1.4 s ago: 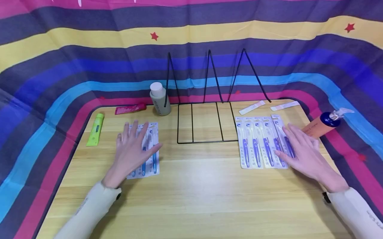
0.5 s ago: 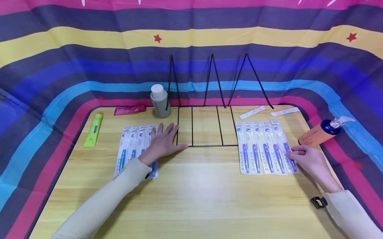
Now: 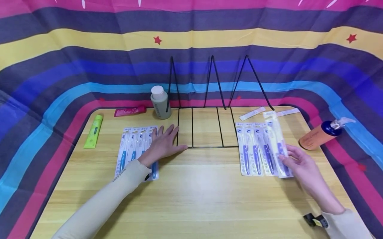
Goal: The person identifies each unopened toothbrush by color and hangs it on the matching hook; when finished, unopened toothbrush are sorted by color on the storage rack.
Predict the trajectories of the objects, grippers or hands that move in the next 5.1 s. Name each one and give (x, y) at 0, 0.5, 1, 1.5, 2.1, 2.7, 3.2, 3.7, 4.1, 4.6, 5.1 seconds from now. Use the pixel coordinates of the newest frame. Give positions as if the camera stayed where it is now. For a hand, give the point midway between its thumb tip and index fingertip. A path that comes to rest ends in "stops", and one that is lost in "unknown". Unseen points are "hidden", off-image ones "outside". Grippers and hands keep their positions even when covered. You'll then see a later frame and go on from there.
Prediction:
packaged purple toothbrush: (278, 144) (240, 130) (223, 121) (213, 95) (211, 84) stops
packaged purple toothbrush: (274, 149) (274, 149) (274, 149) (274, 149) (274, 149) (274, 149) (276, 150) (285, 145) (257, 141) (240, 125) (219, 118)
right hand: (280, 152) (244, 146) (228, 133) (215, 107) (227, 99) (272, 132) (279, 153) (285, 145) (261, 148) (241, 137) (223, 129)

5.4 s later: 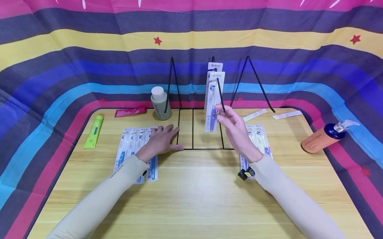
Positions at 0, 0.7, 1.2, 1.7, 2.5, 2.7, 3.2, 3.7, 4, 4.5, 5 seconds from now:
packaged purple toothbrush: (214, 102) (211, 90) stops
packaged purple toothbrush: (264, 149) (264, 149) (264, 149) (264, 149) (270, 150) (261, 145) (233, 124) (219, 122) (214, 110) (214, 95) (213, 96)
right hand: (217, 112) (233, 104) (267, 129) (271, 153) (272, 153) (265, 151) (237, 139) (224, 134) (219, 121) (218, 106) (238, 111)

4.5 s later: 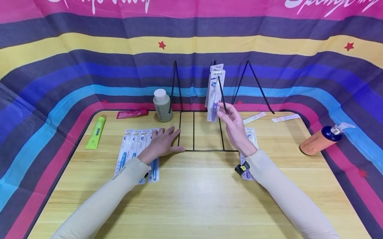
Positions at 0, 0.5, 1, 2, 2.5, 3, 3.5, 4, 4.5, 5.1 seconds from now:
packaged purple toothbrush: (254, 149) (254, 149) (254, 149) (263, 158) (253, 149) (242, 133) (226, 128) (219, 107) (216, 103) (216, 103)
right hand: (219, 108) (239, 113) (260, 139) (264, 156) (255, 154) (243, 143) (227, 138) (218, 116) (222, 115) (247, 137)

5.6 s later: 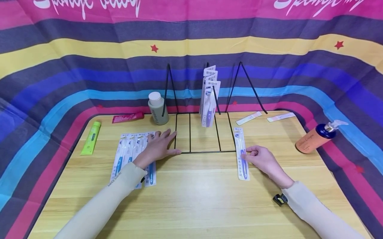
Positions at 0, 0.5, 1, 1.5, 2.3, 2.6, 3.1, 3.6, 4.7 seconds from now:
packaged purple toothbrush: (242, 153) (246, 156) (235, 149) (229, 130) (213, 121) (212, 110) stops
right hand: (245, 155) (247, 155) (237, 154) (231, 140) (220, 129) (216, 118) (220, 121) (230, 138) unknown

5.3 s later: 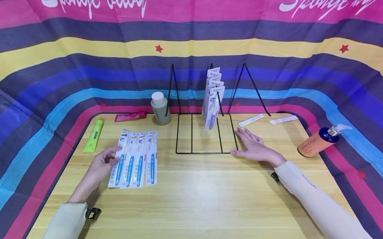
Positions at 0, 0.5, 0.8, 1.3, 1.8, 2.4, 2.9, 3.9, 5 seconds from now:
packaged blue toothbrush: (120, 158) (121, 147) (129, 136) (153, 135) (167, 134) (171, 100) (173, 89) stops
left hand: (116, 154) (115, 145) (121, 137) (147, 145) (162, 141) (169, 108) (171, 97) (146, 122) (126, 156)

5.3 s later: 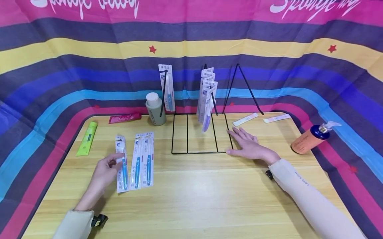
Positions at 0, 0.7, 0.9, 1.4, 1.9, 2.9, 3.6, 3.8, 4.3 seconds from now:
packaged blue toothbrush: (122, 163) (127, 141) (133, 138) (158, 139) (166, 122) (167, 93) stops
left hand: (118, 159) (121, 144) (128, 146) (153, 150) (162, 130) (165, 101) (138, 132) (133, 146) (132, 158)

